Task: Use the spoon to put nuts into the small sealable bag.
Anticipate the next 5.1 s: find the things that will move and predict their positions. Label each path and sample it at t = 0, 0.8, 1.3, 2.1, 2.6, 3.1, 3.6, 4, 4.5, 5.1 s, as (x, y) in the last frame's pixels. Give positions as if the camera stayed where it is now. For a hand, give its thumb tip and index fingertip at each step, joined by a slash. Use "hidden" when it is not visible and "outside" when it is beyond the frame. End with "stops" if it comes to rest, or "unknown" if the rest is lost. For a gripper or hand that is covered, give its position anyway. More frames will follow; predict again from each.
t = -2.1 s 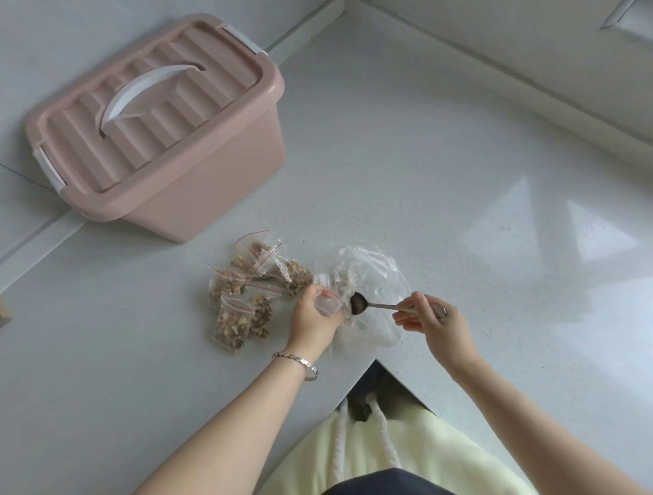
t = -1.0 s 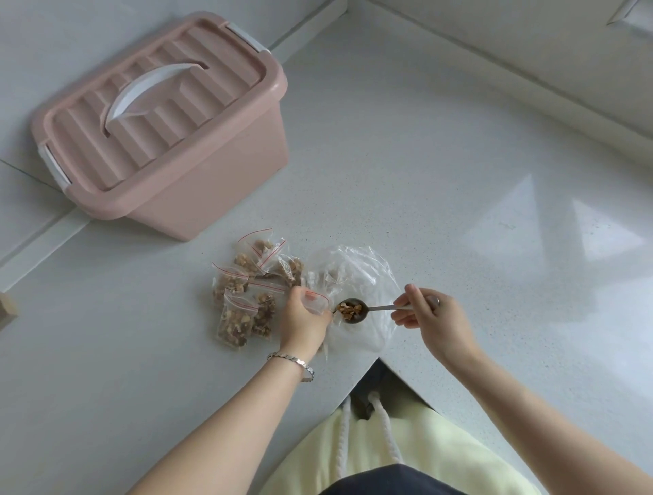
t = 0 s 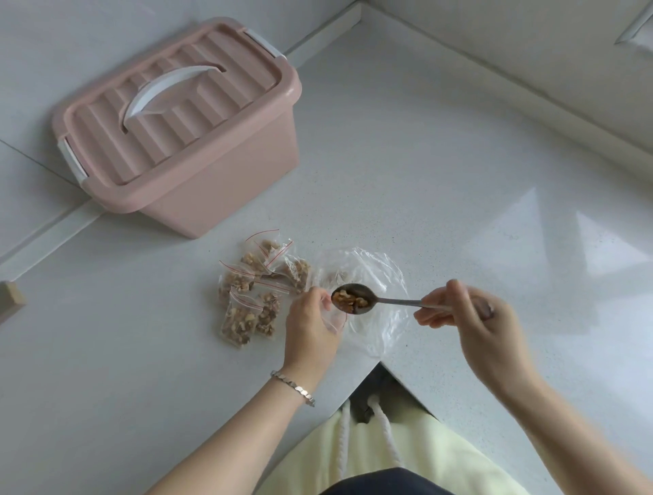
metal spoon: (406, 302) (401, 303) (412, 310) (389, 320) (402, 315) (397, 306) (407, 300) (414, 303) (365, 315) (426, 267)
large clear plastic bag: (364, 298) (364, 298) (364, 298) (364, 298) (364, 298) (367, 289) (372, 289) (364, 284) stops
small zip bag of nuts: (332, 317) (324, 310) (319, 308) (318, 309) (317, 307) (330, 303) (328, 302) (317, 312) (318, 315) (298, 304)
left hand: (344, 313)/(334, 303) (334, 310)/(325, 302) (332, 307)/(321, 298) (330, 307)/(320, 297) (328, 305)/(319, 293) (344, 303)/(334, 291) (334, 304)/(329, 292) (324, 305)/(316, 297) (333, 307)/(315, 298) (341, 287)/(323, 256)
right hand: (454, 281)/(422, 303) (421, 295)/(407, 309) (453, 296)/(428, 311) (410, 301)/(393, 319) (434, 302)/(412, 316) (428, 294)/(408, 306) (443, 300)/(420, 305) (465, 292)/(433, 305) (390, 317)/(372, 326) (402, 253)/(403, 278)

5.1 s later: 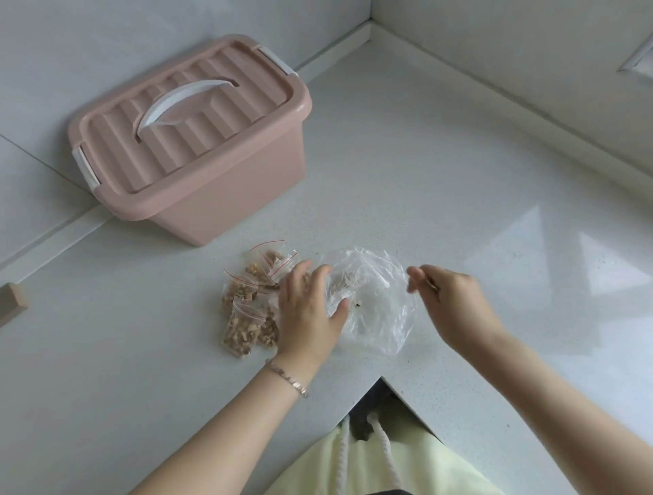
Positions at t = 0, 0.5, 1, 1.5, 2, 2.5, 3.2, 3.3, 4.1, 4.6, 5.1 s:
metal spoon: (431, 284) (431, 299) (447, 297) (465, 296) (443, 294) (452, 255) (483, 322) (476, 304) (464, 249) (407, 300) (388, 306)
large clear plastic bag: (370, 300) (370, 309) (380, 302) (390, 313) (386, 305) (385, 283) (379, 292) (384, 295) (391, 318) (377, 296) (376, 291)
small zip bag of nuts: (302, 316) (287, 307) stops
left hand: (345, 300)/(328, 268) (334, 275)/(347, 264) (322, 293)/(339, 289) (340, 314)/(350, 285) (351, 317)/(346, 283) (349, 311)/(340, 264) (344, 322)/(333, 263) (346, 323)/(339, 268) (337, 308)/(359, 293) (331, 312)/(339, 278) (329, 312)/(333, 275)
right hand: (407, 270)/(407, 293) (359, 301)/(363, 278) (386, 297)/(381, 277) (412, 293)/(393, 274) (403, 303)/(429, 294) (426, 266)/(431, 269) (405, 275)/(422, 260) (411, 254)/(424, 245) (396, 233)/(412, 255) (436, 279)/(415, 304) (401, 314)/(387, 319)

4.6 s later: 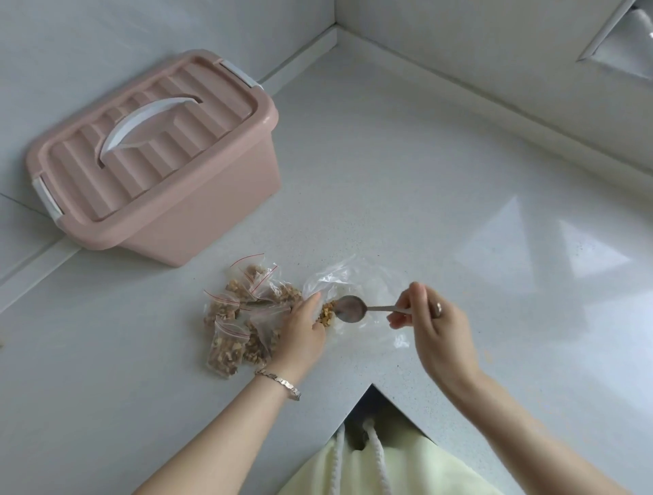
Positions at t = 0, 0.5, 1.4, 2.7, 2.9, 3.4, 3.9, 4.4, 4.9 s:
metal spoon: (386, 308) (370, 313) (396, 322) (395, 316) (387, 320) (381, 325) (348, 352) (345, 354) (407, 320)
large clear plastic bag: (359, 304) (358, 299) (354, 310) (346, 309) stops
small zip bag of nuts: (269, 325) (269, 325) (269, 325) (264, 335) (259, 355) (273, 363) (291, 357) (284, 360) (268, 347)
left hand: (315, 323)/(321, 288) (313, 324)/(315, 285) (311, 321)/(312, 278) (277, 346)/(237, 317) (274, 357)/(242, 330) (302, 353)/(265, 334) (316, 353)/(291, 337) (311, 353)/(282, 341) (278, 307)/(253, 301)
right hand: (413, 284)/(394, 311) (383, 321)/(371, 326) (432, 313)/(408, 325) (447, 299)/(416, 319) (436, 300)/(407, 321) (431, 304)/(401, 327) (385, 336)/(364, 358) (381, 354)/(362, 369) (457, 310)/(424, 322)

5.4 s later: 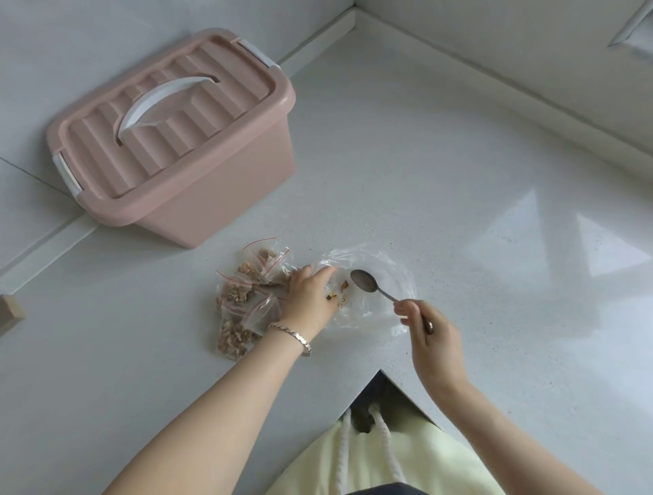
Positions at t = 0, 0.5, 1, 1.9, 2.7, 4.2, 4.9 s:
metal spoon: (389, 297) (390, 314) (410, 324) (405, 334) (394, 333) (401, 332) (389, 324)
large clear plastic bag: (367, 291) (363, 305) (358, 304) (357, 314) (353, 317) (342, 321) (348, 316)
left hand: (336, 296)/(335, 266) (334, 303)/(329, 270) (321, 302)/(316, 263) (318, 312)/(319, 272) (332, 320)/(318, 274) (303, 322)/(310, 306) (337, 308)/(329, 285)
right hand: (405, 304)/(392, 310) (415, 316)/(396, 323) (453, 316)/(428, 329) (444, 323)/(420, 338) (425, 318)/(404, 336) (440, 321)/(416, 337) (417, 313)/(397, 326)

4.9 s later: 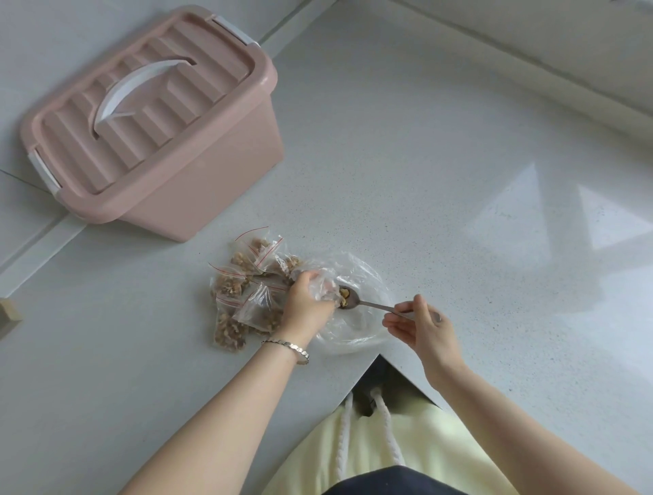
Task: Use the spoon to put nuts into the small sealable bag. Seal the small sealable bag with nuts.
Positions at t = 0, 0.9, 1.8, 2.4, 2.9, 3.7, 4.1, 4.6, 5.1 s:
metal spoon: (386, 308) (417, 297) (456, 277) (396, 284) (396, 292) (309, 335) (405, 268) (409, 283) (358, 276)
large clear plastic bag: (344, 303) (375, 279) (398, 252) (384, 251) stops
small zip bag of nuts: (261, 308) (261, 308) (261, 308) (271, 319) (297, 308) (322, 311) (321, 309) (312, 310) (343, 288)
left hand: (333, 295)/(324, 272) (349, 278)/(337, 244) (377, 250)/(374, 223) (262, 326)/(256, 313) (299, 321)/(301, 312) (322, 341)/(330, 319) (316, 329)/(320, 318) (306, 307)/(305, 307) (329, 270)/(310, 241)
right hand: (414, 296)/(394, 310) (453, 280)/(427, 299) (516, 268)/(478, 284) (461, 263)/(428, 289) (468, 261)/(431, 292) (349, 296)/(361, 319) (465, 253)/(439, 268) (413, 304)/(438, 298) (331, 301)/(324, 288)

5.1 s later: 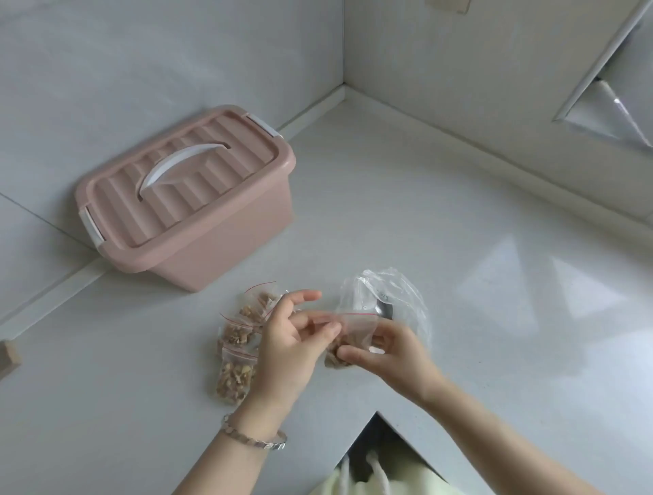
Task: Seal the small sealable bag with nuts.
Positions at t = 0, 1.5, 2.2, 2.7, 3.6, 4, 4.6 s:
small zip bag of nuts: (348, 339) (330, 360) (335, 373) (319, 378) (298, 363) stops
small zip bag of nuts: (237, 332) (237, 332) (237, 332) (237, 332) (233, 330) (285, 335) (321, 351)
left hand: (336, 323)/(322, 296) (326, 336)/(335, 337) (343, 349)/(344, 346) (319, 367)/(305, 367) (229, 326)/(229, 323) (278, 314)/(270, 313) (325, 334)/(315, 318)
right hand: (337, 351)/(332, 338) (364, 338)/(359, 341) (342, 342)/(337, 348) (334, 351)/(329, 356) (339, 352)/(324, 352) (300, 334)/(299, 308) (322, 338)/(316, 329)

